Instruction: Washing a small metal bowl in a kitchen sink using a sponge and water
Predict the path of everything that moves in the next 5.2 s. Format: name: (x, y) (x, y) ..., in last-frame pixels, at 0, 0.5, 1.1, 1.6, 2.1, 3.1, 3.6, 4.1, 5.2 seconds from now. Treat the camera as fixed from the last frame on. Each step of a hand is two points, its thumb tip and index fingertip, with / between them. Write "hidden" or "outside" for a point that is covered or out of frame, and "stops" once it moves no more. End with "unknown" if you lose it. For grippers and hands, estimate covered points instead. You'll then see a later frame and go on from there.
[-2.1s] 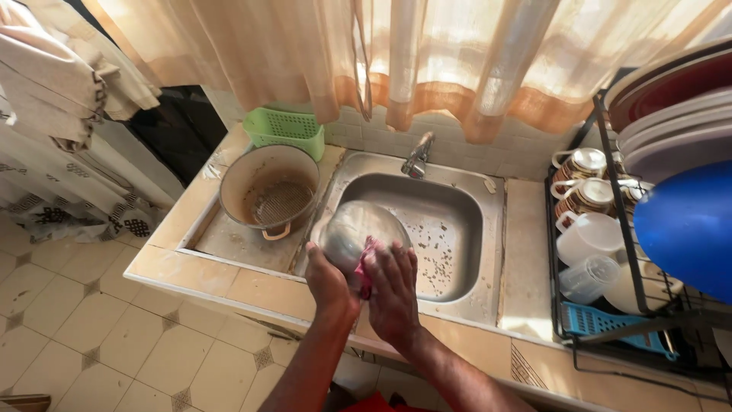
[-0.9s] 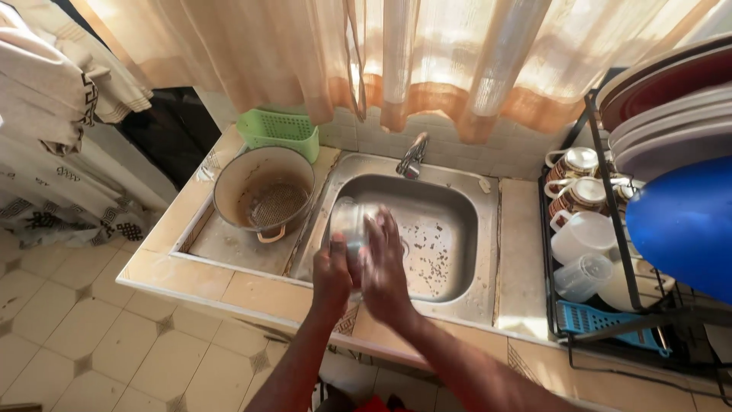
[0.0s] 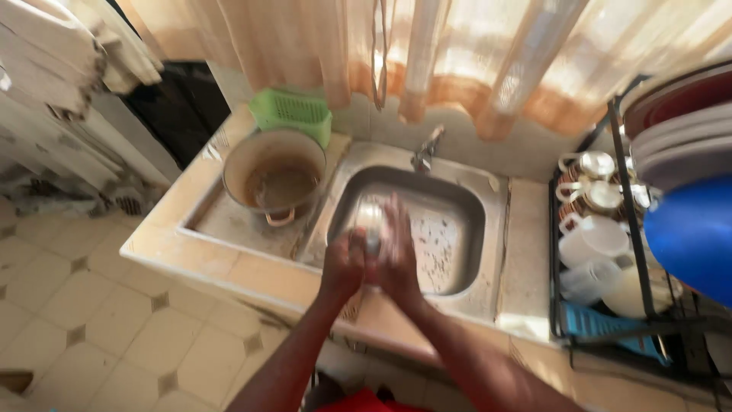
small metal bowl: (371, 235) (382, 239) (365, 229) (361, 220) (373, 233) (413, 242) (351, 191) (344, 216) (377, 237)
left hand: (367, 230)/(373, 252) (366, 228)/(374, 252) (332, 224)/(352, 222) (360, 218)/(376, 223) (338, 217)/(359, 224) (418, 276)/(409, 288) (357, 203)/(359, 236) (346, 271)/(329, 263) (330, 244)/(334, 213)
right hand: (395, 227)/(391, 198) (393, 194)/(383, 193) (408, 244)/(414, 223) (372, 219)/(372, 196) (415, 202)/(397, 190) (424, 232)/(420, 228) (374, 219)/(373, 189) (394, 193)/(386, 180) (436, 205)/(435, 195)

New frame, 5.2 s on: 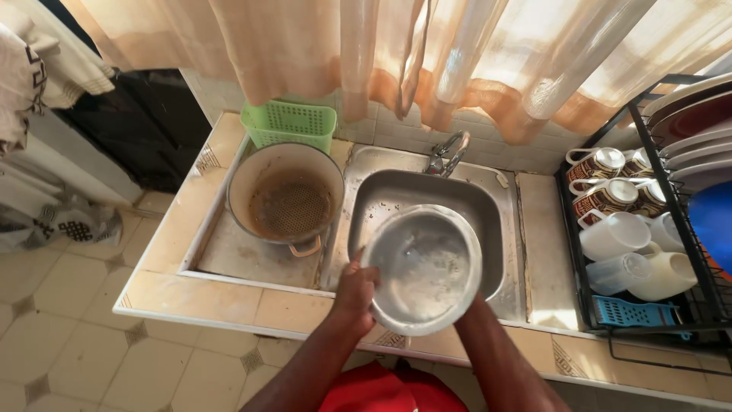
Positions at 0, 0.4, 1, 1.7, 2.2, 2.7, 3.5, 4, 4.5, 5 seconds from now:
small metal bowl: (422, 269) (412, 247) (410, 254) (394, 267) (381, 274) (388, 271) (382, 282) (388, 282) (390, 279) (374, 280)
pink scouring sponge: hidden (457, 252) (397, 257) (399, 247) (366, 291) (362, 297) (355, 307) (360, 302) (364, 297) (392, 264)
left hand: (380, 286)/(369, 247) (375, 267)/(371, 219) (367, 270)/(388, 233) (362, 270)/(379, 240) (357, 254)/(391, 237) (356, 274)/(373, 240) (373, 262)/(399, 245) (351, 279)/(376, 247) (353, 286)/(376, 251) (343, 272)/(372, 246)
right hand: (476, 228)/(474, 218) (446, 249)/(447, 249) (401, 307)/(378, 292) (389, 311)/(394, 267) (357, 343)/(352, 305) (356, 313)/(341, 303) (355, 331)/(356, 308) (352, 330)/(337, 308) (346, 336)/(343, 312) (379, 303)/(377, 280)

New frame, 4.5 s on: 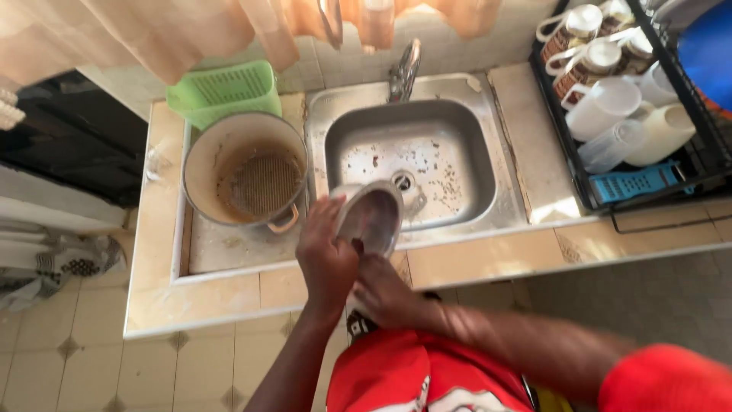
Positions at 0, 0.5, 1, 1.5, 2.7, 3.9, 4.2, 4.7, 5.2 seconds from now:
small metal bowl: (368, 223) (352, 229) (349, 235) (364, 234) (340, 239) (333, 262) (334, 263) (343, 259) (317, 247)
pink scouring sponge: (357, 246) (370, 207) (360, 207) hidden (332, 259) (333, 294) (339, 246) (338, 310) (333, 272)
left hand: (333, 243)/(345, 200) (319, 231)/(340, 196) (312, 238)/(333, 203) (341, 223)/(362, 201) (312, 231)/(330, 204) (303, 282)/(305, 239) (317, 252)/(325, 226) (315, 277)/(321, 235) (281, 282)/(269, 246)
right hand: (350, 288)/(341, 266) (368, 249)/(361, 228) (363, 241)/(358, 223) (335, 290)/(336, 273) (328, 307)/(314, 284) (338, 328)/(317, 310) (362, 308)/(346, 276) (323, 328)/(312, 310) (345, 293)/(348, 290)

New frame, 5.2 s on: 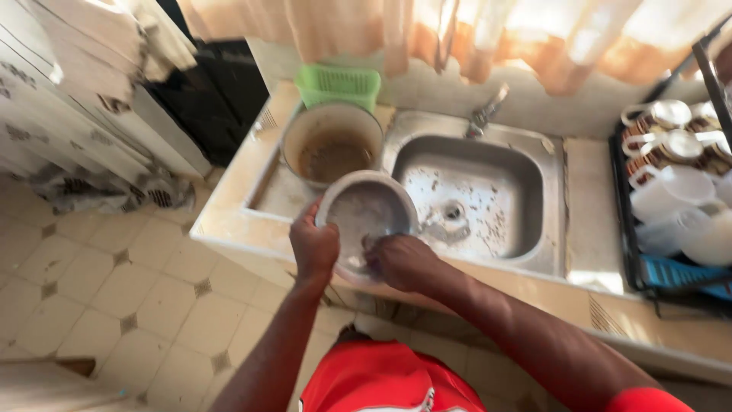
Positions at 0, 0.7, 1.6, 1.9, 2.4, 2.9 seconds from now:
small metal bowl: (366, 222) (329, 150) (341, 157) stops
pink scouring sponge: (371, 246) (370, 158) (400, 209) (410, 218) (384, 274) (336, 285)
left hand: (331, 230)/(333, 200) (297, 157)/(287, 136) (259, 236)/(265, 227) (259, 309)/(264, 300) outside outside
right hand: (375, 266)/(377, 267) (378, 161)/(371, 156) (413, 201)/(402, 204) (417, 206)/(410, 216) (371, 256)/(382, 270) (321, 273)/(324, 281)

